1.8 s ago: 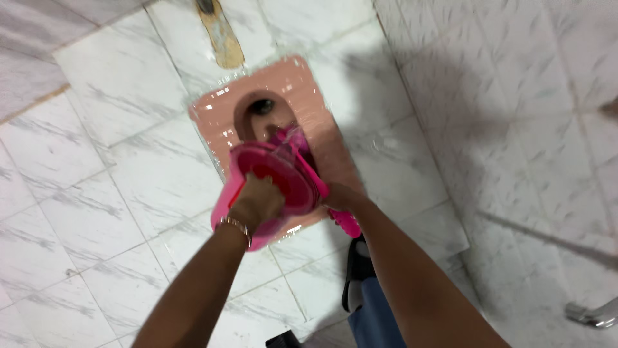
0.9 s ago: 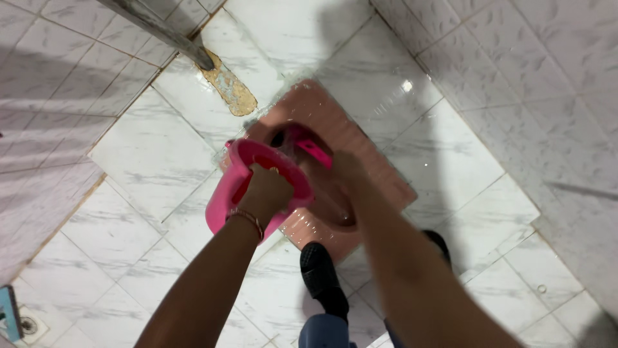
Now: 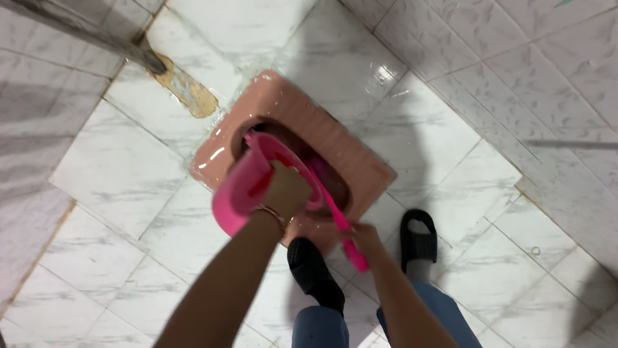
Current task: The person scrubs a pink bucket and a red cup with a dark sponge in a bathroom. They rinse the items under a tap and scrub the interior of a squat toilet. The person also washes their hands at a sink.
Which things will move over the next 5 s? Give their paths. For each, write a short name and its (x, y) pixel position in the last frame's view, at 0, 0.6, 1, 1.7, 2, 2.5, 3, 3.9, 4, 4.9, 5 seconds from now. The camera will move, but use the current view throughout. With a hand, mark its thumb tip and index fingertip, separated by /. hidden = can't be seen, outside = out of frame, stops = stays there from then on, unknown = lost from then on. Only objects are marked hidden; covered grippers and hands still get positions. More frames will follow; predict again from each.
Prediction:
pink plastic bucket: (259, 186) (265, 205) (279, 191) (420, 142) (444, 161) (466, 170) (485, 178) stops
red plastic cup: (273, 172) (305, 185) (288, 173) (421, 150) (448, 163) (458, 176) hidden hidden hidden hidden (477, 192)
pink toilet brush: (333, 208) (356, 224) (342, 171) (383, 122) (378, 129) (371, 161) (358, 92) outside outside outside outside
left hand: (297, 192)/(294, 180) (333, 200)/(327, 188) (310, 195)/(304, 190) (418, 185)/(420, 170) (444, 200)/(433, 181) (462, 210)/(467, 199) (378, 146)/(362, 135) outside outside outside (221, 1)/outside
right hand: (337, 223)/(337, 214) (356, 239)/(355, 231) (370, 202)/(360, 185) (414, 157)/(403, 134) (411, 164)/(402, 141) (396, 195)/(399, 182) (369, 132)/(375, 126) outside outside outside outside

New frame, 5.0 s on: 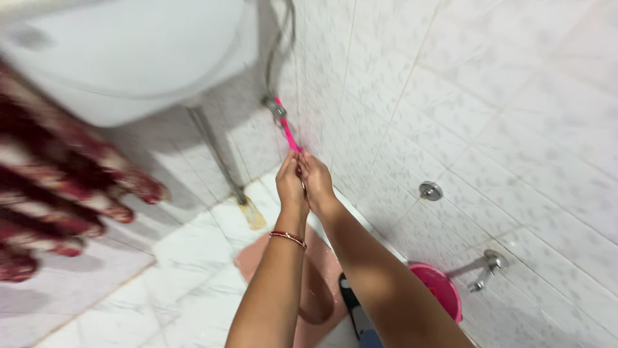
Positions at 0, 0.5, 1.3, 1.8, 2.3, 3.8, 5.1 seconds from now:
left hand: (292, 160)/(296, 150) (297, 221)/(308, 195) outside unknown
right hand: (310, 155)/(299, 152) (327, 215)/(306, 201) outside unknown

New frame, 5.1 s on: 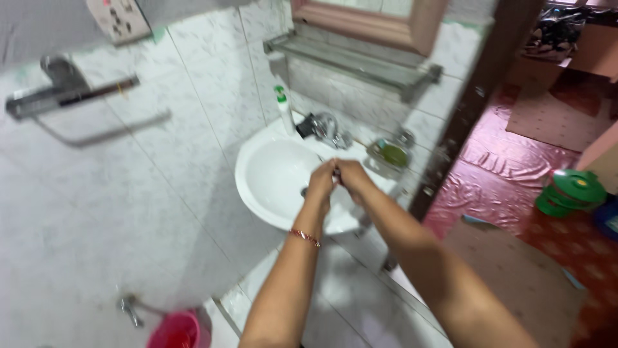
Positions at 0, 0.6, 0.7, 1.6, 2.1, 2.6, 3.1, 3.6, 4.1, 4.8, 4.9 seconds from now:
dark scrub sponge: (306, 127) (306, 127) (306, 127) (330, 151) (319, 146) (326, 152) (341, 175) (334, 167) (374, 124) (411, 130) (413, 130)
small light blue soap piece: (392, 129) (392, 129) (392, 129) (392, 129) (392, 129) (392, 129) (392, 129) (392, 129) (398, 130) (405, 133) (405, 134)
chrome tap knob: (342, 141) (342, 141) (342, 141) (363, 121) (358, 133) (363, 134) stops
left hand: (333, 162)/(340, 163) (307, 145)/(311, 148) (307, 144)/(308, 147) (373, 134)/(375, 122) (364, 148)/(364, 140) (371, 145)/(371, 138) (356, 150)/(360, 147) (308, 152)/(313, 153) (367, 143)/(373, 148) (399, 140)/(404, 135) (398, 142)/(403, 137)
right hand: (336, 160)/(329, 168) (310, 150)/(313, 141) (310, 147)/(313, 133) (330, 156)/(330, 152) (318, 138)/(316, 137) (319, 140)/(320, 145) (323, 154)/(323, 155) (334, 148)/(333, 161) (377, 136)/(376, 123) (406, 140)/(416, 125) (407, 139)/(417, 127)

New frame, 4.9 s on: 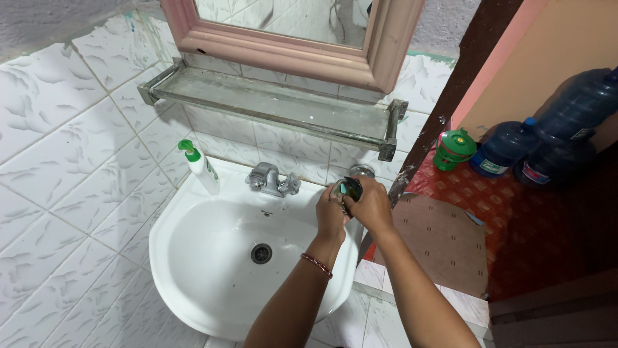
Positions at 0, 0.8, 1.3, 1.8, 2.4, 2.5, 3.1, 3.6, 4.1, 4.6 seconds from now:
dark scrub sponge: (352, 189) (348, 159) (272, 187) (221, 233) (156, 306) (131, 338) outside outside outside outside
left hand: (334, 193)/(336, 184) (327, 172)/(326, 167) (261, 206)/(257, 184) (211, 231)/(205, 225) (130, 321)/(125, 309) outside outside outside outside outside
right hand: (347, 196)/(354, 179) (346, 157)/(346, 149) (265, 189)/(261, 186) (218, 230)/(211, 230) (148, 312)/(134, 305) outside outside outside outside outside

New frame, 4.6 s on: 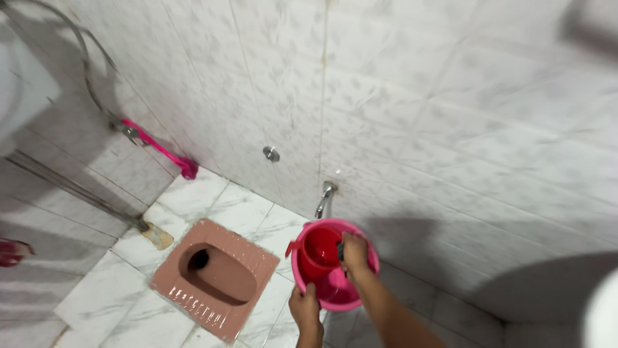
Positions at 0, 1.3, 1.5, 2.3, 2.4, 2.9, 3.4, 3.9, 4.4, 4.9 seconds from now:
pink plastic bucket: (334, 265) outside outside outside stops
red plastic cup: (320, 250) outside outside outside outside outside outside outside (472, 272) (207, 313)
dark scrub sponge: (342, 253) outside outside outside outside outside outside outside (439, 187) (191, 315)
left hand: (313, 287)/(314, 286) outside outside outside outside outside outside outside (419, 194)/(411, 223) (163, 231)/(218, 241)
right hand: (347, 233)/(342, 242) outside outside outside outside outside outside outside (448, 292)/(420, 206) outside/(169, 284)

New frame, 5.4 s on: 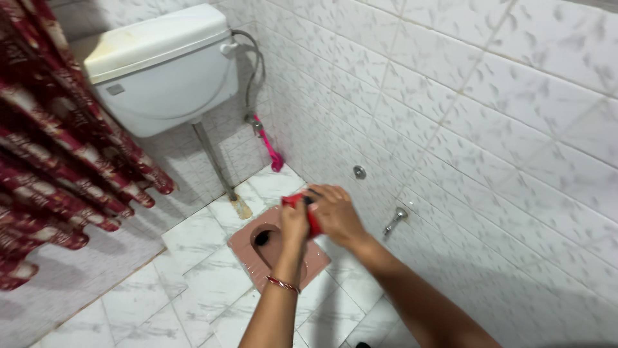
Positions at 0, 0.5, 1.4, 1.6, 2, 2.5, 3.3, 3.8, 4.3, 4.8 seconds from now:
red plastic cup: (306, 215) (337, 198) (335, 202) (334, 199) (343, 196) (353, 195) (337, 170) (330, 175) (366, 185) (364, 189)
dark scrub sponge: (310, 200) (332, 174) (342, 170) (345, 169) (350, 168) (372, 171) (357, 160) (365, 180) (344, 181) (343, 177)
left hand: (310, 199)/(312, 211) (352, 206)/(345, 204) (312, 175)/(337, 173) (321, 173)/(339, 173) (336, 178)/(349, 178) (374, 207)/(364, 213) (335, 163)/(323, 161) (319, 188)/(321, 187) (346, 186)/(341, 172) (344, 184)/(341, 170)
right hand: (314, 198)/(313, 191) (335, 174)/(336, 181) (324, 181)/(324, 176) (337, 178)/(336, 171) (353, 174)/(353, 174) (368, 171)/(369, 181) (351, 166)/(351, 157) (364, 185)/(356, 175) (343, 189)/(343, 186) (346, 203)/(344, 202)

